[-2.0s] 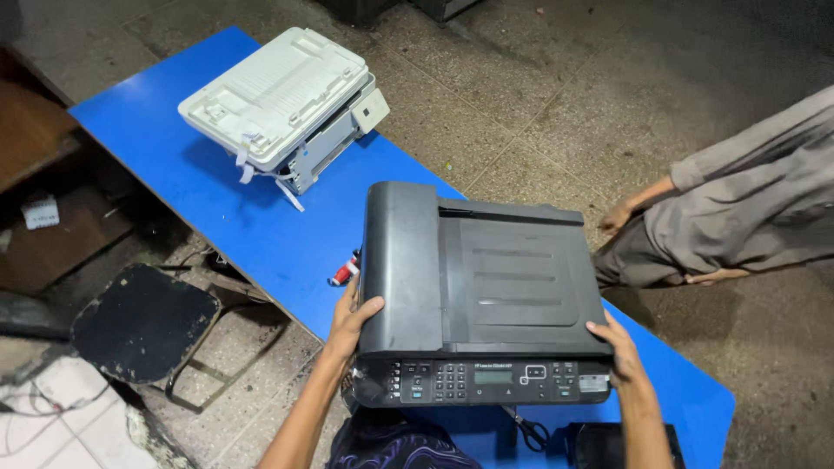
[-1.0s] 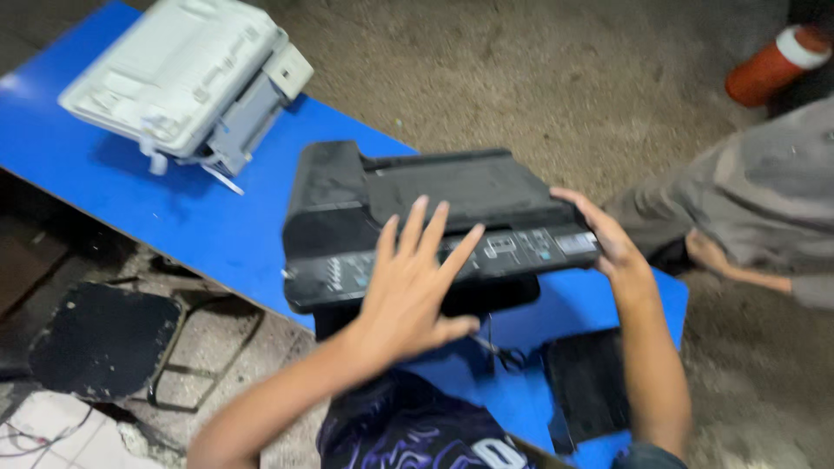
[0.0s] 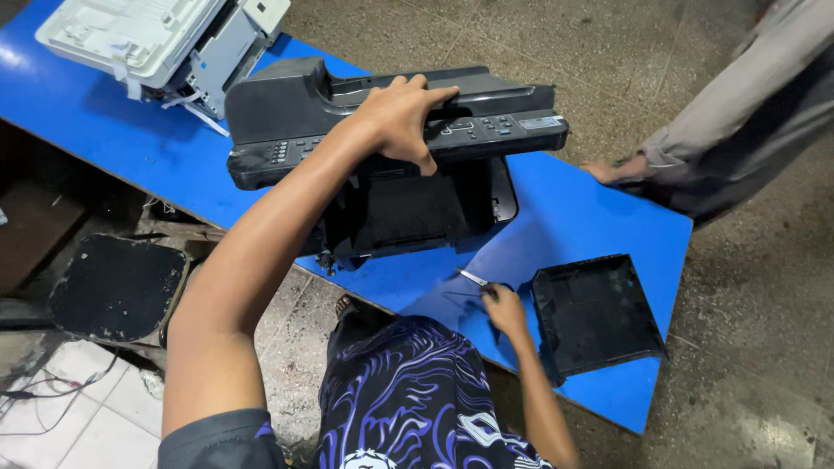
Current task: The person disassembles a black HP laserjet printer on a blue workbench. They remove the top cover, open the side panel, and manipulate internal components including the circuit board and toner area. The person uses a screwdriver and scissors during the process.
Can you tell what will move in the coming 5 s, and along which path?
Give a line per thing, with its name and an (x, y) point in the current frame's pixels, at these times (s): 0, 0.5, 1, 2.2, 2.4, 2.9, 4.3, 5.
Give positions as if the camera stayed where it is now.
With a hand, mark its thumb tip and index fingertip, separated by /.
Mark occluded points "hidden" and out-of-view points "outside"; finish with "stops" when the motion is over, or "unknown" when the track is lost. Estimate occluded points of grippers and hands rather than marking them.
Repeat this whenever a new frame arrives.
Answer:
black document feeder lid: (388, 104) (390, 96) stops
left hand: (423, 174)/(454, 86) (423, 167)/(452, 82) (422, 167)/(451, 81) (428, 205)/(453, 115) (429, 169)/(446, 85) stops
right hand: (483, 294)/(482, 283) (509, 170)/(515, 157) (500, 169)/(504, 156) (494, 162)/(496, 146) (487, 176)/(489, 160) (493, 156)/(494, 152) (491, 155)/(491, 156) (487, 152)/(489, 149)

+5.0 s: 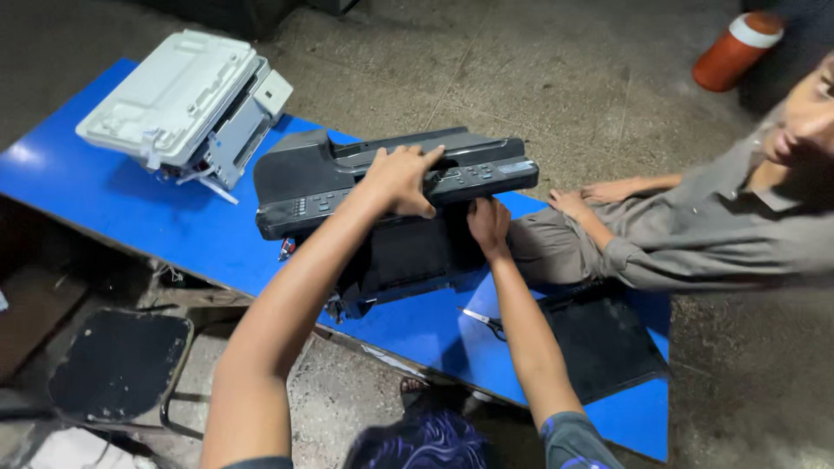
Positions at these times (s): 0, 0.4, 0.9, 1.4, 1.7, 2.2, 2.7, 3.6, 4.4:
black HP LaserJet printer: (401, 228) (400, 224) (398, 217) (394, 196) (389, 196) (393, 203) (392, 192) (379, 233) (384, 238)
black document feeder lid: (388, 156) (389, 155) (375, 105) (362, 76) (365, 73) (375, 75) (375, 70) (390, 128) (397, 132)
black-handled screwdriver: hidden hidden hidden hidden hidden (453, 164) (453, 146) (443, 191) hidden
left hand: (427, 217)/(440, 147) (420, 205)/(430, 147) (396, 140)/(411, 101) (378, 105)/(400, 75) (376, 100)/(397, 84) (388, 100)/(399, 87) (385, 94)/(399, 89) (390, 148)/(419, 139) (395, 150)/(417, 147)
right hand: (475, 202)/(476, 200) (475, 201)/(476, 192) (464, 178)/(463, 169) (448, 167)/(439, 153) (456, 173)/(434, 155) (467, 181)/(441, 165) (455, 159)/(453, 158) (443, 203)/(443, 203) (353, 189)/(346, 185)

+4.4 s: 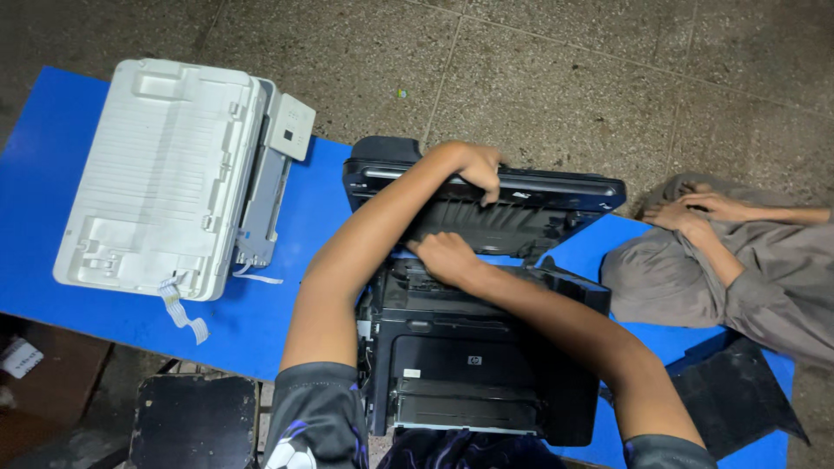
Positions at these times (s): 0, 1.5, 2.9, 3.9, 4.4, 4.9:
black document feeder lid: (476, 167) (484, 168) (489, 166) (488, 181) (485, 197) (487, 181)
black-handled screwdriver: hidden (402, 246) (413, 250) (412, 262) stops
left hand: (482, 203)/(500, 180) (416, 196)/(452, 167) (420, 192)/(445, 175) (425, 211)/(452, 183) (437, 225)/(453, 198) (437, 208)/(454, 177)
right hand: (426, 254)/(413, 244) (413, 257)/(405, 251) (415, 257)/(407, 241) (412, 266)/(405, 250) (413, 262)/(409, 247) (419, 269)/(411, 257)

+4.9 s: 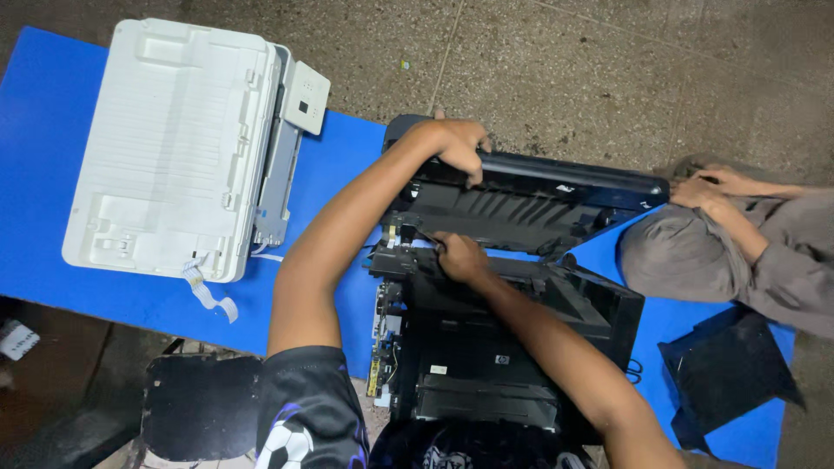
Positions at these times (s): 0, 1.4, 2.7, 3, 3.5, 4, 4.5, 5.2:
black HP LaserJet printer: (508, 326) (498, 329) (501, 349) (504, 379) (517, 423) (542, 439) (545, 404) (564, 446)
black document feeder lid: (521, 159) (499, 162) (485, 186) (504, 248) (516, 338) (575, 382) (585, 364) (588, 425)
black-handled screwdriver: (430, 241) (411, 258) (412, 308) (421, 328) hidden hidden hidden hidden
left hand: (468, 187)/(483, 154) (469, 205)/(458, 169) (430, 234)/(462, 193) (443, 303)/(487, 258) (451, 407)/(486, 379) (520, 459)/(536, 447) (535, 444)/(542, 442) outside
right hand: (440, 251)/(431, 238) (427, 269)/(421, 266) (405, 327)/(420, 315) (412, 347)/(420, 322) (420, 438)/(424, 398) (445, 433)/(440, 401) (451, 393)/(445, 369) (473, 439)/(466, 418)

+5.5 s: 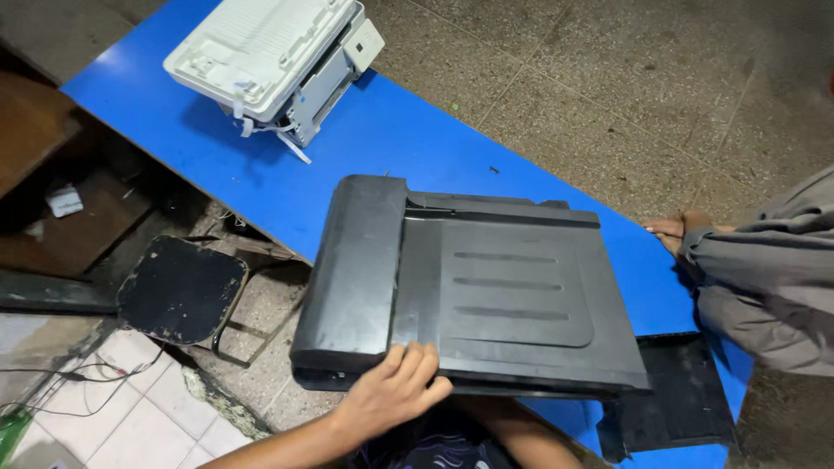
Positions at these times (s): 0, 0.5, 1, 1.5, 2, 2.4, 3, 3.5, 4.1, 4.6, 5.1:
black HP LaserJet printer: (463, 358) (466, 316) (448, 334) (455, 335) (464, 324) (457, 292) (457, 277) (458, 275) (460, 269) (465, 264) (456, 263)
black document feeder lid: (467, 284) (446, 306) (411, 315) (450, 297) (442, 298) (470, 257) (511, 139) (536, 98) (526, 37) (508, 64) (517, 95)
black-handled screwdriver: hidden hidden (557, 412) (549, 386) (549, 386) (549, 386) (549, 386) (549, 386) hidden hidden hidden
left hand: (427, 381)/(428, 373) (431, 337)/(432, 332) (426, 341)/(427, 339) (421, 344)/(425, 340) (409, 355)/(427, 343) (409, 357)/(425, 343) (412, 363)/(418, 350) (423, 366)/(409, 352) (392, 334)/(408, 307) (379, 129)/(378, 113) (391, 157)/(368, 120)
right hand: (419, 361)/(420, 345) (412, 310)/(416, 300) (550, 392)/(558, 391) (617, 382)/(639, 378) (513, 314)/(508, 295) (529, 236)/(542, 214) (551, 109)/(572, 91) (571, 73)/(586, 54) (584, 43)/(602, 30) (568, 70)/(581, 52) (575, 130)/(590, 111)

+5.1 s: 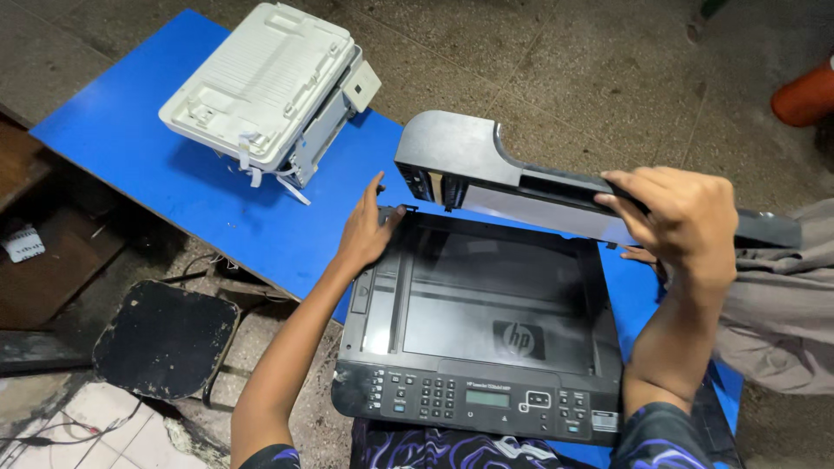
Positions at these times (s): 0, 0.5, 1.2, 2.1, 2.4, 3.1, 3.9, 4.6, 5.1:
black HP LaserJet printer: (485, 319) (481, 322) (476, 313) hidden hidden (496, 314) (502, 319) (499, 324) (502, 312)
black document feeder lid: (573, 193) (631, 174) (406, 41) (238, 39) (251, 62) (248, 65) (257, 79) stops
left hand: (405, 209)/(379, 172) (445, 329)/(443, 245) (418, 417)/(465, 362) unknown
right hand: (597, 197)/(610, 180) (698, 194)/(722, 173) outside (260, 59)/(243, 42) (266, 95)/(250, 79) (284, 134)/(271, 96) (526, 396)/(537, 335) (553, 370)/(538, 317) (549, 279)/(559, 240)

